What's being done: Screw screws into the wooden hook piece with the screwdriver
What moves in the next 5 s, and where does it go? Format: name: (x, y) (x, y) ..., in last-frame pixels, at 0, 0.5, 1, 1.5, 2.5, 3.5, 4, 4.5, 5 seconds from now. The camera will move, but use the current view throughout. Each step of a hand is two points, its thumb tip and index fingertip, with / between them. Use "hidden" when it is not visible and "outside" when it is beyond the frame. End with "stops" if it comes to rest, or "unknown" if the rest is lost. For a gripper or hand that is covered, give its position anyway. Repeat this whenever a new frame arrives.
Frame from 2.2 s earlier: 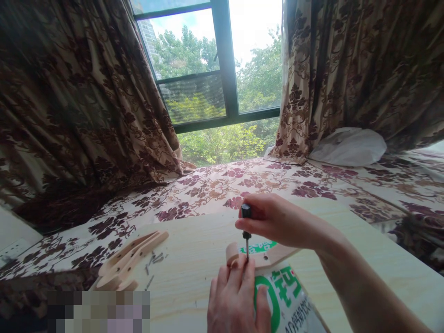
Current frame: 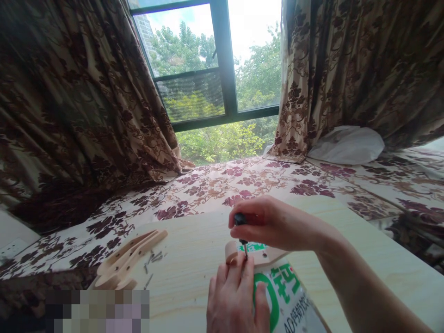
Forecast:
black-handled screwdriver: (243, 236) (242, 228) (251, 213) (253, 212) (245, 232) (254, 247) (255, 245) (251, 252) (252, 253)
curved wooden hook piece: (259, 257) (259, 256) (261, 256) (261, 257) (257, 258) (242, 262) (242, 261) (240, 261) (239, 263)
green and white printed cardboard: (287, 301) (286, 299) (283, 297) (283, 298) (282, 300) (281, 303) (283, 304) (281, 308) (282, 309)
left hand: (256, 283)/(252, 257) (255, 285)/(252, 258) (243, 272)/(223, 241) (254, 269)/(234, 247) (250, 266)/(240, 251) (248, 266)/(243, 254) (248, 265)/(243, 255) stops
right hand: (231, 230)/(238, 233) (234, 224)/(248, 230) (244, 208)/(258, 214) (245, 208)/(261, 213) (240, 229)/(253, 231) (252, 256)/(253, 261) (250, 259)/(254, 257) (251, 260)/(250, 263) (250, 260)/(248, 264)

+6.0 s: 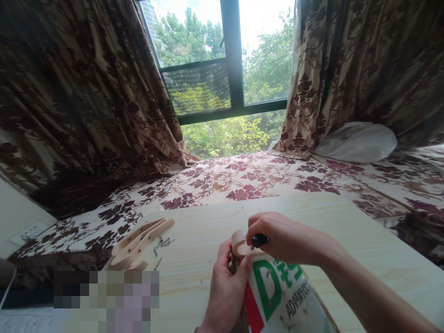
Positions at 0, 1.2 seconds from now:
left hand: (254, 252)/(248, 245) (252, 253)/(241, 239)

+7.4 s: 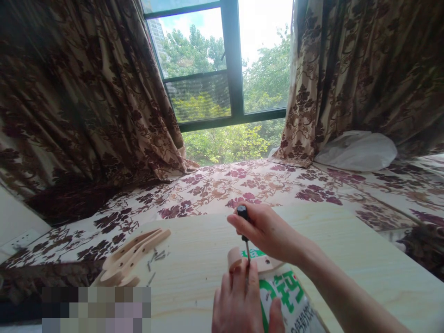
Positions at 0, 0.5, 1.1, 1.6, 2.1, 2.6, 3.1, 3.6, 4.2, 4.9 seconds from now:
green and white printed cardboard: (287, 303) (288, 303) (287, 301) (286, 301) (287, 302) (287, 301) (288, 302) (289, 303) (292, 309) (294, 320)
left hand: (267, 294)/(252, 263) (265, 294)/(250, 261) (259, 292)/(251, 262) (259, 292)/(250, 262) (260, 292)/(250, 262) (258, 291)/(250, 261) (256, 291)/(250, 262) (255, 291)/(251, 261) (256, 289)/(252, 260) (258, 287)/(253, 258)
right hand: (228, 218)/(245, 231) (237, 228)/(227, 212) (232, 233)/(247, 233) (236, 235)/(233, 227) (238, 236)/(240, 233) (236, 237)/(245, 234) (240, 236)/(244, 231) (240, 226)/(241, 223) (251, 238)/(248, 238) (252, 239)/(244, 242)

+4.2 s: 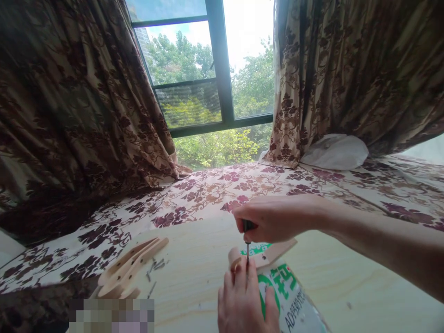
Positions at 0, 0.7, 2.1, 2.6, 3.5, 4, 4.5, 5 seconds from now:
green and white printed cardboard: (289, 299) (291, 308) (292, 310) stops
right hand: (250, 237)/(247, 237) (251, 238)/(244, 241) (246, 235)/(244, 234) (249, 241)/(245, 237) (250, 235)/(239, 229) (247, 236)/(242, 235) (246, 239)/(247, 234) (247, 238)/(249, 232)

